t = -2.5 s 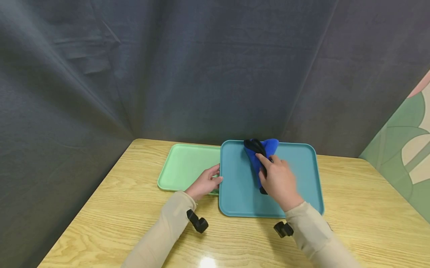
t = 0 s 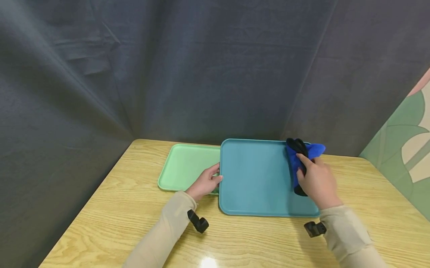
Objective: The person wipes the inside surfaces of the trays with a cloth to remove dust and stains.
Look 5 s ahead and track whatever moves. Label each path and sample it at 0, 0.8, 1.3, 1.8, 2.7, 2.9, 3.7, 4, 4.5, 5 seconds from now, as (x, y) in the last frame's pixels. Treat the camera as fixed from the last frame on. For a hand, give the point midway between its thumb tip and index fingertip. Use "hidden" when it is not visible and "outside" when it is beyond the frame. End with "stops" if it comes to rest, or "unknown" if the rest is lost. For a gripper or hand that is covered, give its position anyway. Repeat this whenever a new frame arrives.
blue cloth with black trim: (301, 161) (247, 158) (235, 159) (249, 160) (299, 166) (307, 168) (283, 166) (261, 165) (239, 166) (239, 166)
right hand: (304, 162) (248, 163) (237, 166) (252, 164) (303, 165) (311, 168) (284, 167) (261, 167) (237, 171) (240, 172)

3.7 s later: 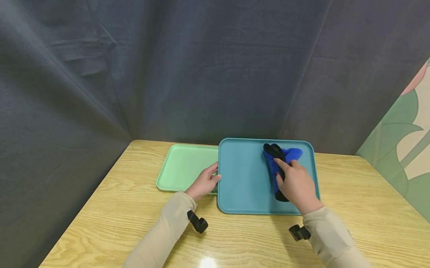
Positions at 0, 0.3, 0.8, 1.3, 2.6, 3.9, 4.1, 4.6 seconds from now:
blue cloth with black trim: (280, 165) (259, 165) (237, 166) (237, 166) (301, 168) (257, 165) (247, 166) (235, 165)
right hand: (281, 166) (259, 167) (236, 171) (238, 171) (306, 169) (256, 169) (247, 170) (235, 172)

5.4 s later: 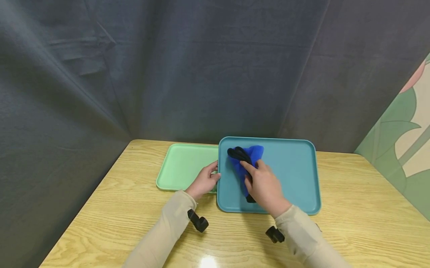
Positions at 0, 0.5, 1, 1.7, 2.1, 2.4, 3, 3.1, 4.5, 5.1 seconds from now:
blue cloth with black trim: (246, 166) (274, 168) (302, 171) (294, 173) (268, 170) (250, 170) (232, 172) (232, 172) (289, 172) (302, 174)
right hand: (247, 170) (278, 170) (306, 173) (296, 175) (269, 174) (250, 175) (232, 179) (232, 179) (293, 174) (304, 176)

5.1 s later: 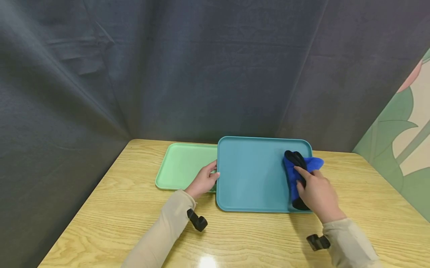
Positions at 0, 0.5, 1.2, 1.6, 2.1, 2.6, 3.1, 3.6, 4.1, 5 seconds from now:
blue cloth with black trim: (300, 173) (274, 173) (233, 174) (233, 175) (251, 176) (278, 177) (299, 179) (303, 180) (285, 180) (243, 177)
right hand: (302, 175) (276, 175) (235, 181) (235, 182) (253, 180) (281, 179) (304, 181) (305, 182) (286, 183) (244, 184)

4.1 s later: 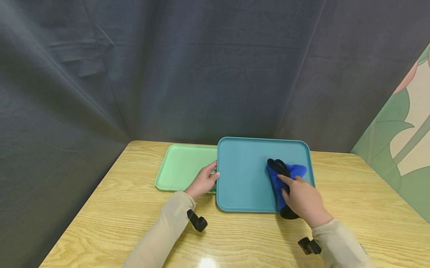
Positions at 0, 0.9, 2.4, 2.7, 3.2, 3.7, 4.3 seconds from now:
blue cloth with black trim: (284, 180) (243, 178) (269, 181) (286, 180) (302, 182) (298, 183) (260, 183)
right hand: (285, 183) (243, 184) (271, 184) (288, 183) (305, 185) (299, 186) (262, 189)

